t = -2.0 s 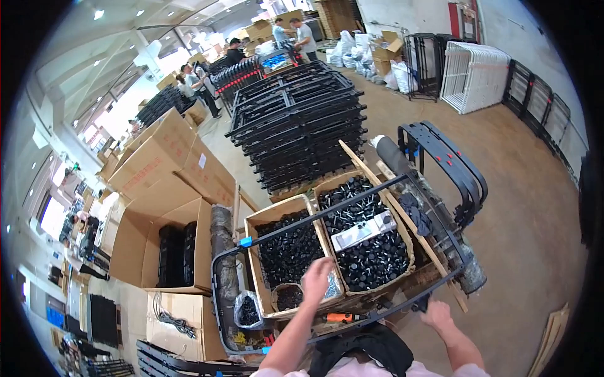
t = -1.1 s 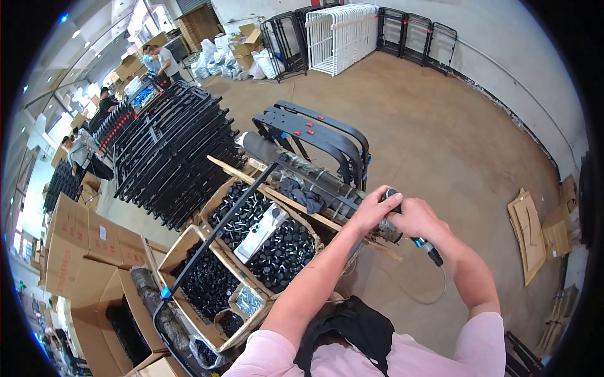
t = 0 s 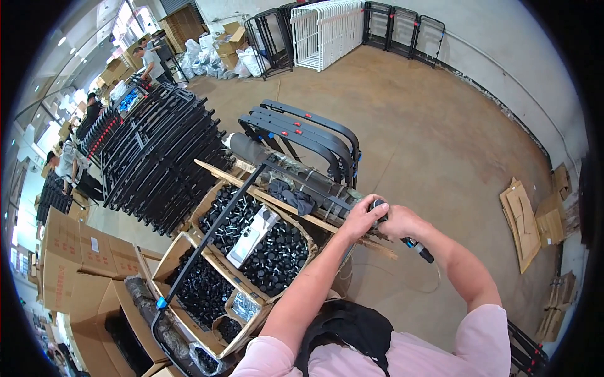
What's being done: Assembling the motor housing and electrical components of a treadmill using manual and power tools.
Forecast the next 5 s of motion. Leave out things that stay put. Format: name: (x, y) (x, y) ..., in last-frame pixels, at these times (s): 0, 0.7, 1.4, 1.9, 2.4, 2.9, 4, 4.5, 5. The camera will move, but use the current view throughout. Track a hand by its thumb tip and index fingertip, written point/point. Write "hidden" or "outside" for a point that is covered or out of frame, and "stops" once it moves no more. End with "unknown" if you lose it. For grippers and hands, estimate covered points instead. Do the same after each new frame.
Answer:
black pneumatic drill: (383, 215) (385, 204) (255, 137) (253, 140) (257, 142) (256, 138) (185, 229) stops
left hand: (387, 206)/(385, 205) (385, 193)/(387, 192) (249, 125)/(255, 126) (247, 130)/(253, 130) (250, 132)/(255, 132) (252, 125)/(256, 128) (179, 219)/(184, 218) stops
right hand: (383, 228)/(389, 227) (380, 217)/(386, 214) (257, 143)/(266, 146) (256, 147)/(268, 150) (260, 153)/(265, 155) (260, 149)/(261, 148) (189, 237)/(200, 237) (190, 241)/(201, 238) (198, 239)/(201, 238)

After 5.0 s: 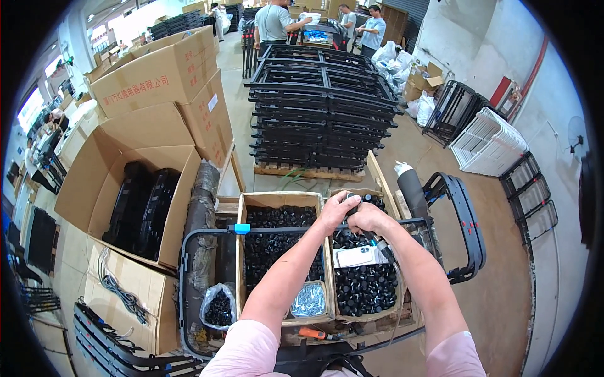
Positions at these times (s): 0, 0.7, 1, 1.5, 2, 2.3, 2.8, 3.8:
black pneumatic drill: (354, 209) (391, 303) (391, 348) (374, 360) (370, 362) (365, 363) (369, 362) (262, 301)
left hand: (357, 198)/(358, 200) (398, 290)/(399, 290) (398, 343)/(399, 339) (381, 354)/(382, 349) (378, 359)/(378, 354) (373, 363)/(374, 355) (376, 362)/(377, 355) (261, 284)/(256, 288)
right hand: (351, 226)/(355, 228) (387, 317)/(397, 323) (385, 361)/(397, 356) (371, 373)/(380, 369) (367, 373)/(376, 366) (362, 374)/(373, 364) (365, 374)/(370, 370) (270, 321)/(265, 296)

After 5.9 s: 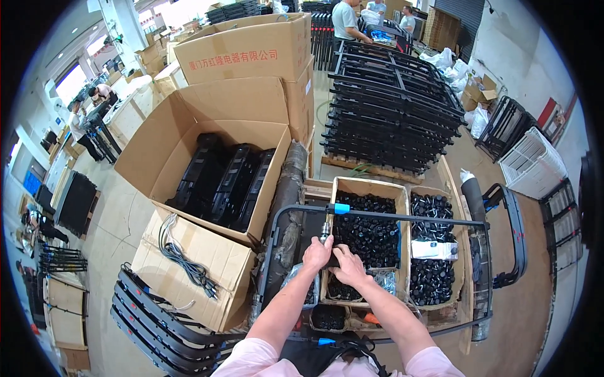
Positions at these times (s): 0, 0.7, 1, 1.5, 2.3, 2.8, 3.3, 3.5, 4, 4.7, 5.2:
black pneumatic drill: (329, 254) (333, 262) (341, 262) (340, 258) (341, 253) (342, 255) (341, 259) (342, 271) (344, 350) (311, 369) (313, 366)
left hand: (331, 237)/(317, 243) (335, 246)/(320, 251) (344, 248)/(328, 251) (344, 245)/(327, 248) (346, 238)/(328, 242) (347, 242)/(329, 246) (347, 247)/(330, 250) (348, 258)/(330, 259) (350, 341)/(338, 339) (311, 358)/(306, 360) (314, 354)/(308, 356)
right hand: (332, 270)/(335, 252) (336, 277)/(340, 256) (344, 276)/(350, 254) (344, 273)/(351, 251) (346, 268)/(350, 246) (345, 269)/(347, 252) (345, 273)/(348, 256) (347, 286)/(349, 268) (346, 365)/(353, 346) outside/(318, 365) outside/(322, 363)

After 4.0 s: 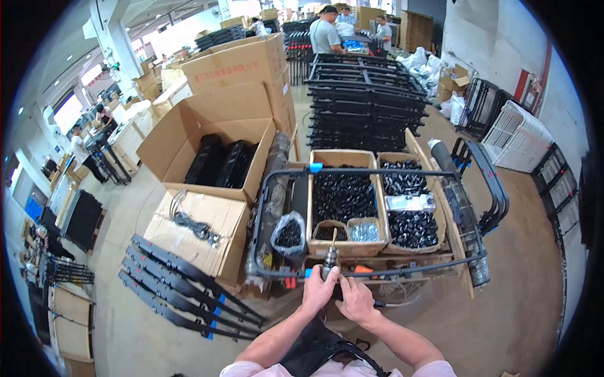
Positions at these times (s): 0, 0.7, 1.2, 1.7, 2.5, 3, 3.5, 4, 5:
black pneumatic drill: (333, 283) (308, 321) (310, 317) (311, 314) (309, 318) (316, 322) (318, 319) (319, 315) (319, 320)
left hand: (336, 269)/(327, 274) (307, 306)/(303, 314) (309, 303)/(305, 310) (309, 298)/(305, 305) (309, 303)/(305, 309) (317, 308)/(313, 315) (320, 304)/(315, 310) (321, 300)/(314, 306) (323, 305)/(318, 312)
right hand: (338, 303)/(341, 276) (314, 335)/(314, 314) (314, 333)/(317, 311) (314, 329)/(318, 305) (314, 333)/(316, 319) (320, 338)/(324, 319) (323, 333)/(328, 313) (325, 330)/(329, 306) (327, 333)/(326, 319)

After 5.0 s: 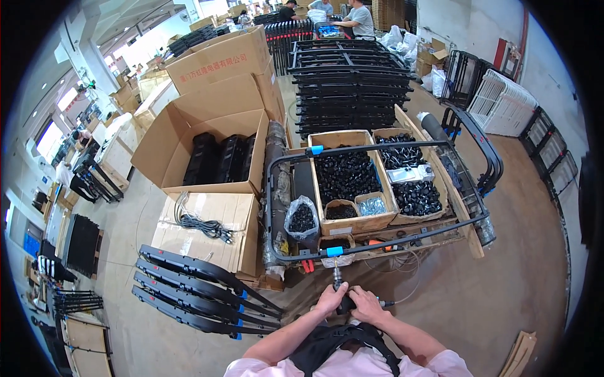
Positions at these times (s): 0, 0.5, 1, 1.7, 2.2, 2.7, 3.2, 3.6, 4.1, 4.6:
black pneumatic drill: (343, 299) (354, 306) (425, 261) (433, 239) stops
black threaded leveling foot: hidden hidden hidden hidden (422, 179) (435, 145) (441, 143) stops
black threaded leveling foot: hidden hidden hidden hidden hidden (410, 218) (457, 223) (466, 222) (488, 228) (485, 223)
left hand: (346, 283)/(341, 291) (361, 294)/(353, 298) (404, 246)/(403, 245) (401, 223)/(398, 215) (425, 182)/(423, 178) (435, 147)/(433, 142) (441, 144)/(442, 140) stops
right hand: (355, 310)/(351, 296) (360, 320)/(363, 300) (420, 278)/(428, 266) (429, 251)/(435, 240) (428, 224)/(426, 226) (410, 221)/(408, 218) (458, 221)/(454, 225) (467, 224)/(466, 221) (487, 232)/(490, 227) (484, 226)/(486, 223)

